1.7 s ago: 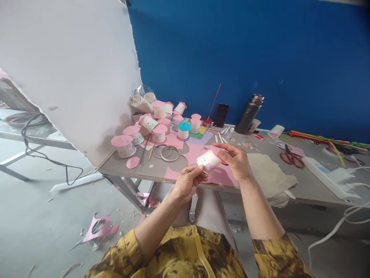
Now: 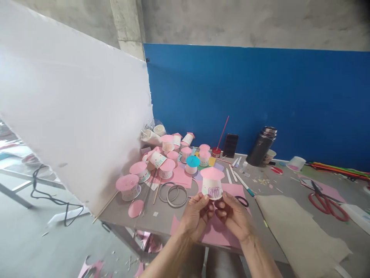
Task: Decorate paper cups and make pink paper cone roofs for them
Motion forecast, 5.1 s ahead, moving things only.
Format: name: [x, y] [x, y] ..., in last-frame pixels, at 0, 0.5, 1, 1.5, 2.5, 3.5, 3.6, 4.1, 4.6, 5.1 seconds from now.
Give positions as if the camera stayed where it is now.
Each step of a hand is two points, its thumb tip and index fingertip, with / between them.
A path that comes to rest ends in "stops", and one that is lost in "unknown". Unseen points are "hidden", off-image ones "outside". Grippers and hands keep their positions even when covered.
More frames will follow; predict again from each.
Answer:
white paper cup with pink cone roof and purple drawing: [212, 184] [201, 183] [180, 164] [139, 176] [155, 180] stops
metal ring: [177, 196] [177, 196] [177, 196] [177, 196] [176, 201] [206, 208] [207, 209] [207, 208] [204, 202] [207, 211]
black-handled scissors: [241, 201] [241, 201] [241, 201] [241, 201] [241, 201] [241, 201] [229, 196] [233, 199] [284, 203] [288, 210]
large pink paper sheet with circular cutouts: [215, 220] [215, 220] [215, 220] [215, 220] [215, 220] [215, 220] [215, 220] [215, 220] [215, 220] [225, 216]
left hand: [210, 196]/[208, 199] [206, 199]/[201, 181] [184, 173]/[178, 165] [148, 185]/[139, 178] [155, 190]/[149, 184] [192, 215]/[198, 208] [198, 219]/[203, 214] [199, 217]/[202, 215] [195, 215]/[198, 212] [197, 220]/[202, 219]
right hand: [222, 194]/[220, 194] [210, 192]/[209, 195] [199, 188]/[197, 193] [191, 205]/[185, 203] [180, 211]/[180, 213] [210, 214]/[209, 212] [226, 205]/[224, 204] [242, 203]/[243, 204] [283, 208]/[277, 206] [227, 195]/[220, 198]

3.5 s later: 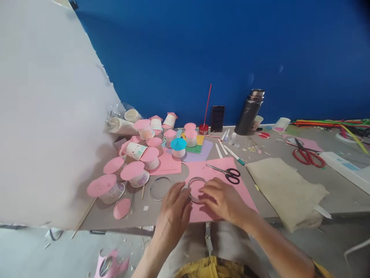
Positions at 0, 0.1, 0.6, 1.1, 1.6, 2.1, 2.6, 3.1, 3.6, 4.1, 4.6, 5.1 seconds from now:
metal ring: [197, 190] [198, 191] [199, 190] [194, 186] [198, 194] [192, 189] [200, 190] [198, 193] [202, 190] [204, 175] [204, 172] [202, 170]
black-handled scissors: [227, 173] [220, 171] [225, 173] [271, 166] [275, 171] stops
large pink paper sheet with circular cutouts: [217, 189] [217, 189] [217, 189] [217, 189] [218, 192] [215, 190] [213, 195] [212, 192] [214, 184] [216, 200] stops
left hand: [183, 201]/[188, 193] [190, 203]/[195, 196] [191, 200]/[195, 198] [186, 200]/[189, 197] [189, 205]/[194, 202] [185, 200]/[189, 199] [193, 204]/[199, 196] [193, 206]/[200, 200] [198, 198]/[205, 196] [199, 184]/[204, 186] [199, 194]/[203, 182] [201, 198]/[201, 183]
right hand: [203, 194]/[201, 192] [217, 181]/[215, 181] [233, 175]/[233, 175] [271, 171]/[266, 171] [217, 171]/[211, 176] [215, 205]/[211, 211] [218, 195]/[214, 190] [213, 168]/[213, 168] [212, 176]/[207, 169] [220, 194]/[215, 185] [222, 195]/[217, 185] [210, 179]/[206, 180]

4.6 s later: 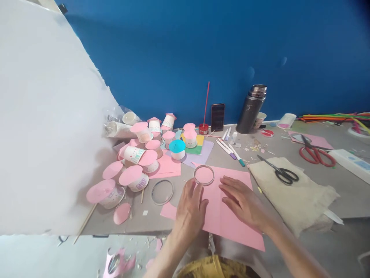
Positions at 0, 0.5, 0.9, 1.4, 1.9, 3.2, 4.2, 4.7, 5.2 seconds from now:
left hand: [199, 198]/[204, 186] [202, 202]/[201, 186] [196, 203]/[203, 183] [199, 200]/[203, 184] [205, 202]/[206, 187] [199, 201]/[203, 183] [205, 182]/[204, 165] [206, 183]/[201, 166] [207, 183]/[201, 166]
right hand: [224, 199]/[219, 188] [211, 183]/[207, 183] [213, 185]/[209, 187] [214, 183]/[210, 187] [214, 183]/[209, 186] [220, 175]/[213, 173] [224, 191]/[221, 182] [223, 192]/[216, 192] unknown

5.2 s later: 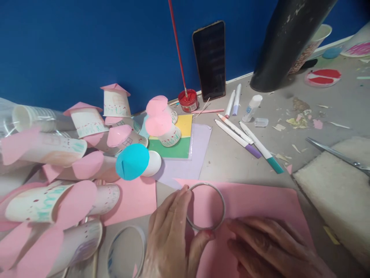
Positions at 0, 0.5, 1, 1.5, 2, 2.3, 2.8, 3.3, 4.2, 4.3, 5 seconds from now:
metal ring: [205, 208] [205, 210] [206, 209] [208, 209] [207, 216] [208, 217] [210, 216] [210, 210] [204, 203] [205, 203] [207, 198]
white marker with purple cap: [238, 139] [238, 139] [238, 139] [238, 139] [238, 139] [225, 132] [232, 158] [217, 170] [223, 170] [222, 170] [166, 184]
left hand: [207, 226]/[188, 193] [206, 225]/[191, 196] [202, 221]/[189, 191] [204, 225]/[203, 188] [198, 231]/[204, 211] [198, 228]/[205, 213] [201, 227]/[205, 204] [203, 219]/[198, 199] [216, 232]/[219, 225] [217, 232]/[220, 227] [229, 240]/[222, 219]

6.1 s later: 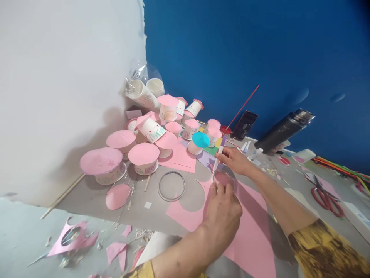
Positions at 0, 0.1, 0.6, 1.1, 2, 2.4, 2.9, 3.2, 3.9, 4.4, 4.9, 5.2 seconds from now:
metal ring: [223, 182] [223, 182] [223, 181] [223, 180] [228, 188] [229, 187] [226, 182] [225, 182] [223, 181] [224, 182] stops
white marker with purple cap: [219, 154] [221, 155] [241, 159] [257, 177] [258, 204] [257, 204] [258, 204] [260, 205] [280, 210] [260, 209] [234, 212] [219, 207]
left hand: [229, 208]/[228, 199] [228, 207]/[228, 198] [225, 203]/[226, 199] [223, 199]/[226, 198] [225, 191]/[229, 197] [228, 193]/[230, 198] [226, 186]/[230, 186] [218, 184]/[223, 185] [217, 183]/[223, 182] [216, 185]/[224, 181] stops
right hand: [216, 154]/[221, 161] [218, 154]/[223, 162] [236, 159]/[237, 169] [250, 175]/[250, 185] [246, 199]/[240, 200] [245, 200]/[239, 199] [245, 199]/[239, 199] [245, 200]/[240, 199] [264, 203]/[259, 204] [246, 203]/[241, 202] [227, 208]/[222, 203] [220, 201]/[214, 198]

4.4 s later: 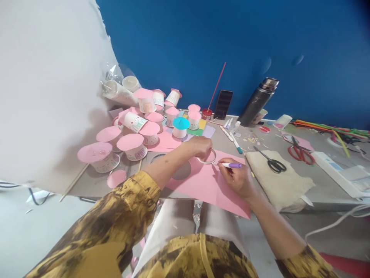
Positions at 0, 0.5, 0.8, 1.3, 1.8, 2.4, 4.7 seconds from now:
metal ring: [207, 156] [208, 156] [208, 157] [208, 155] [206, 157] [201, 143] [180, 146]
white marker with purple cap: [229, 165] [209, 171] [199, 171] [196, 166] [230, 168] [258, 170] [213, 138]
left hand: [199, 159]/[207, 155] [199, 159]/[206, 156] [198, 159]/[205, 156] [197, 157]/[205, 155] [198, 159]/[205, 155] [206, 149]/[210, 138] [212, 191]/[218, 171]
right hand: [220, 165]/[218, 166] [205, 171]/[201, 169] [200, 168]/[196, 167] [198, 162]/[197, 162] [221, 166]/[219, 167] [249, 165]/[244, 160] [224, 138]/[222, 138]

